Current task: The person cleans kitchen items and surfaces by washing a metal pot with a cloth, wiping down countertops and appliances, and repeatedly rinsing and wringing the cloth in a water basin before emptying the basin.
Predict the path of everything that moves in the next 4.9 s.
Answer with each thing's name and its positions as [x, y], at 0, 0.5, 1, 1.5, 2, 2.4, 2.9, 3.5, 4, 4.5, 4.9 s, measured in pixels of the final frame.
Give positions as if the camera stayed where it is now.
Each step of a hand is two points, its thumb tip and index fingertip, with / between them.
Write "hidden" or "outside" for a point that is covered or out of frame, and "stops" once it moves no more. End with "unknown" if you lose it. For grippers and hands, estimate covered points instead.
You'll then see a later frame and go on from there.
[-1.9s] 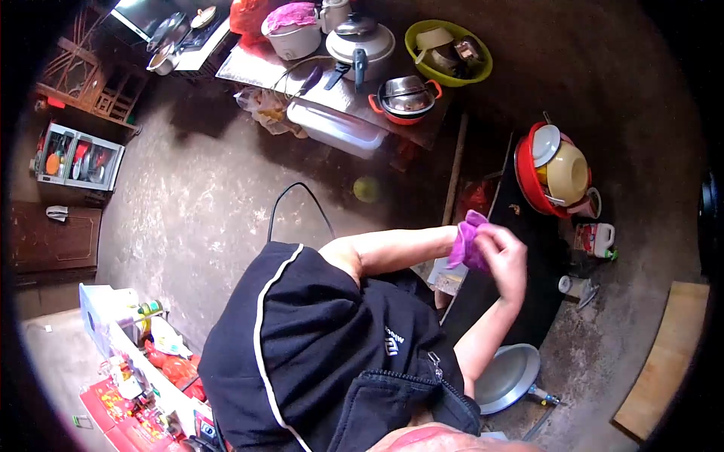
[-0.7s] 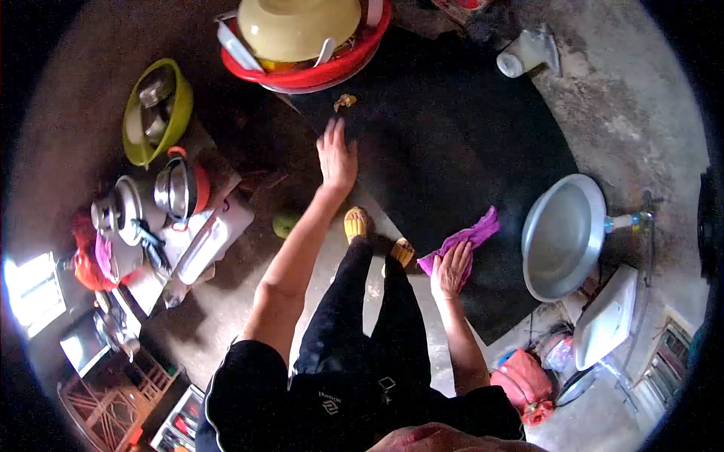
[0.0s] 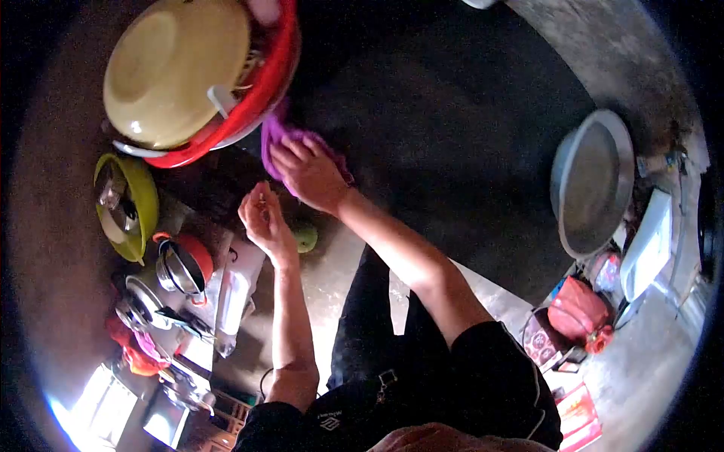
purple cloth: [288, 141] [418, 118] [538, 106] [525, 229] [496, 229] [616, 215] [606, 222] [538, 356] [533, 396] [543, 402] [569, 378]
wide aluminium wash basin: [593, 183] [593, 183] [593, 183] [593, 183] [593, 183] [595, 192] [593, 194] [598, 200] stops
small brown food scrap: [261, 207] [296, 135] [301, 125] [301, 125] [301, 125] [301, 125] [301, 125] hidden hidden hidden hidden
left hand: [272, 195]/[262, 185] [310, 133]/[296, 118] [325, 225]/[301, 207] [371, 246]/[367, 227] [493, 258]/[504, 239] [558, 221]/[549, 208] [549, 219]/[548, 214] [520, 303]/[515, 303] [547, 333]/[543, 329] [545, 351]/[543, 346] [534, 355]/[533, 349]
right hand: [287, 177]/[276, 154] [417, 156]/[423, 124] [520, 111]/[549, 113] [498, 228]/[522, 219] [480, 260]/[494, 242] [599, 221]/[611, 215] [589, 224]/[600, 214] [540, 362]/[539, 353] [540, 385]/[536, 391] [553, 395]/[548, 399] [570, 373]/[572, 373]

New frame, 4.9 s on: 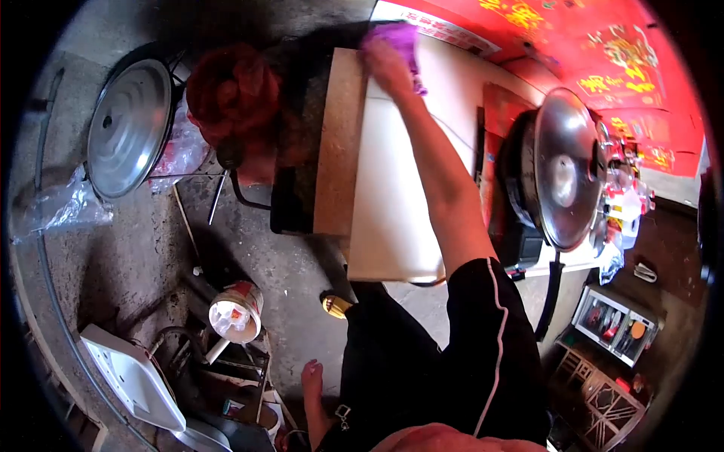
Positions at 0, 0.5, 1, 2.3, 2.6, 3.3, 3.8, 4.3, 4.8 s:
purple cloth: [396, 47] [373, 269] [390, 216] [338, 42] [290, 134] [411, 274] [509, 267] [562, 248] [572, 173]
left hand: [318, 364]/[314, 359] [303, 370]/[301, 364] [309, 366]/[307, 361] [350, 375]/[348, 372] [351, 374]/[347, 371] [379, 396]/[374, 391] [408, 388]/[402, 384] [495, 341]/[487, 338] [471, 338]/[462, 336]
right hand: [376, 62]/[375, 51] [377, 293]/[368, 282] [390, 226]/[386, 203] [311, 61]/[310, 54] [291, 161]/[291, 153] [397, 284]/[393, 281] [508, 281]/[503, 275] [567, 255]/[563, 247] [562, 153]/[561, 144]

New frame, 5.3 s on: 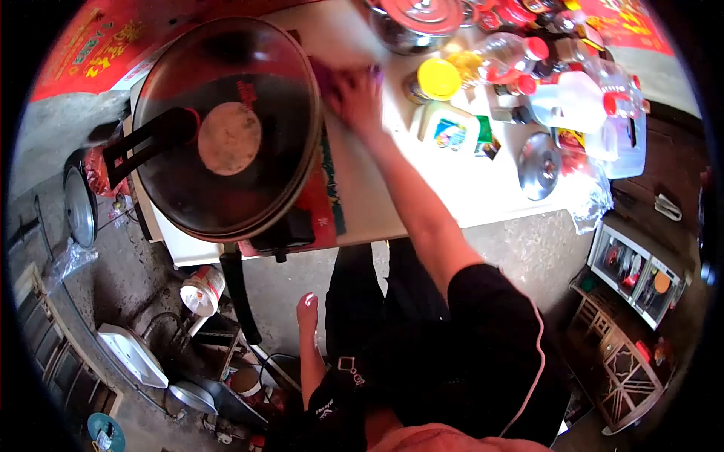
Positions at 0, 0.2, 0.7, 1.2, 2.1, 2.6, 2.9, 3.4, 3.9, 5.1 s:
purple cloth: [334, 77] [424, 218] [513, 216] [428, 167] [337, 77] [446, 227] [481, 252] [483, 195] [476, 197] [538, 205]
cream plastic container with picture lid: [448, 130] [448, 130] [446, 132] [419, 180] [366, 255] [356, 208] [373, 181] [409, 139] [422, 132] [422, 132]
left hand: [314, 297]/[312, 292] [348, 261]/[347, 258] [446, 156]/[442, 159] [430, 201]/[431, 210] [357, 278]/[367, 280] [348, 233]/[356, 240] [361, 205]/[372, 217] [400, 161]/[410, 171] [451, 194]/[442, 184] [526, 169]/[525, 169]
right hand: [331, 98]/[338, 77] [431, 222]/[432, 216] [530, 223]/[515, 213] [442, 174]/[441, 153] [351, 104]/[343, 93] [459, 238]/[450, 230] [490, 250]/[488, 238] [473, 203]/[480, 185] [472, 206]/[481, 192] [524, 213]/[532, 202]

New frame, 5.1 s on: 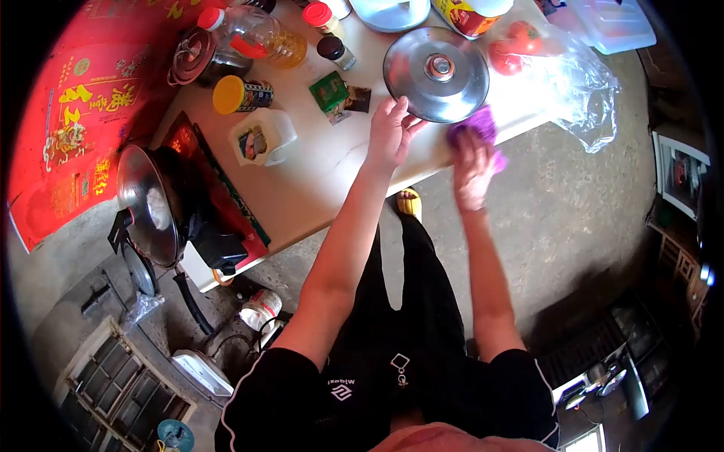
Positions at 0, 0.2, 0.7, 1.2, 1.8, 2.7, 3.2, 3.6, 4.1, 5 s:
purple cloth: [475, 133] [406, 178] [350, 201] [302, 349] [302, 370] [282, 401] [283, 411] [286, 404] [258, 393] [269, 408]
wide aluminium wash basin: [262, 403] [262, 403] [262, 403] [262, 403] [262, 403] [262, 403] [262, 403] [262, 403] [264, 403] [284, 411]
left hand: [401, 99]/[408, 98] [386, 109]/[386, 105] [323, 297]/[325, 289] [349, 385]/[352, 378] [357, 411]/[358, 405] [331, 418]/[332, 414] [341, 422]/[344, 418] [315, 422]/[317, 418] [281, 411]/[281, 409] [301, 419]/[304, 417]
right hand: [458, 153]/[459, 134] [388, 195]/[382, 182] [331, 204]/[319, 191] [293, 344]/[294, 338] [294, 371]/[292, 368] [284, 401]/[278, 401] [286, 413]/[280, 412] [285, 403]/[278, 403] [262, 393]/[252, 392] [273, 407]/[269, 408]

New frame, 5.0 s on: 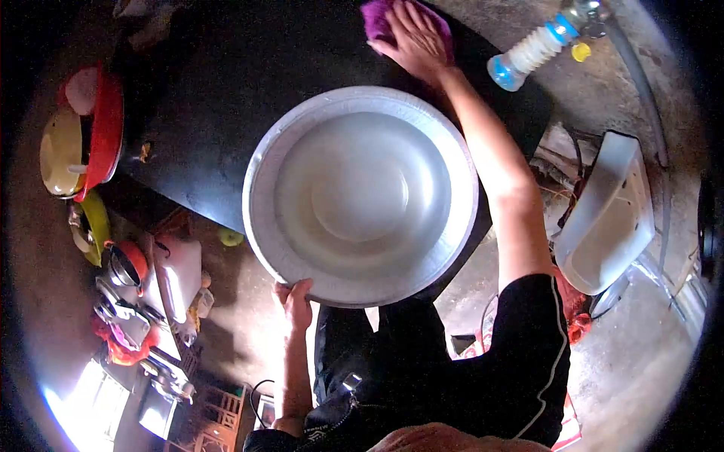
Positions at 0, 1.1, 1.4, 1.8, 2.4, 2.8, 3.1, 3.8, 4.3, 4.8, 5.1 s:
purple cloth: [396, 23] [510, 179] [398, 254] [229, 194] [486, 327] [638, 161] [607, 179] [628, 198] [632, 235] [588, 286] [564, 272]
wide aluminium wash basin: [360, 195] [386, 175] [415, 155] [433, 139] stops
left hand: [307, 282]/[298, 267] [305, 244]/[297, 232] [344, 212]/[338, 198] [336, 218]/[326, 187] [200, 346]/[200, 325] [249, 395]/[239, 387] [314, 414]/[306, 409] [325, 419]/[319, 417] [441, 379]/[434, 365] [454, 362]/[448, 347] [433, 356]/[426, 337]
right hand: [381, 42]/[392, 12] [475, 191]/[482, 169] [369, 251]/[380, 235] [228, 220]/[216, 203] [482, 328]/[485, 314] [628, 170]/[631, 159] [581, 189]/[579, 178] [618, 208]/[628, 198] [631, 249]/[637, 235] [577, 290]/[593, 279] [566, 276]/[580, 254]

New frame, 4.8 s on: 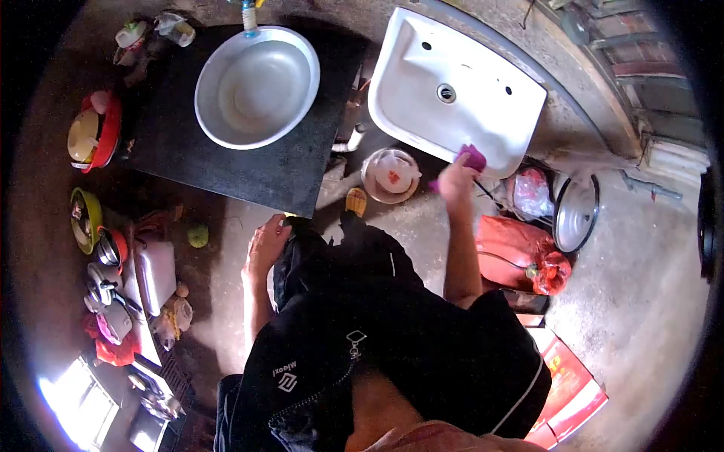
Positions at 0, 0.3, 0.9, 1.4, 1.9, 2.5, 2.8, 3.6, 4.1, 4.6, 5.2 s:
purple cloth: [468, 162] [360, 118] [197, 82] [246, 47] [302, 92] [209, 121] [224, 77] [244, 92] [244, 92] [245, 104] [235, 88]
wide aluminium wash basin: [257, 87] [257, 87] [253, 87] [252, 88] [251, 89] [245, 90] [242, 89] [258, 89] stops
left hand: [289, 228]/[284, 216] [257, 209]/[256, 198] [203, 104]/[196, 98] [206, 106]/[200, 102] [206, 106]/[201, 101] [189, 107]/[203, 99] [201, 106]/[198, 100] [234, 83]/[250, 86] [245, 91]/[254, 90] [229, 99]/[237, 103] [241, 81]/[254, 86]
right hand: [455, 168]/[471, 152] [360, 118]/[369, 99] [195, 98]/[196, 89] [248, 46]/[243, 31] [307, 95]/[304, 76] [210, 121]/[218, 123] [225, 75]/[233, 74] [247, 92]/[252, 85] [230, 88]/[242, 89] [262, 86]/[269, 84] [222, 70]/[233, 64]

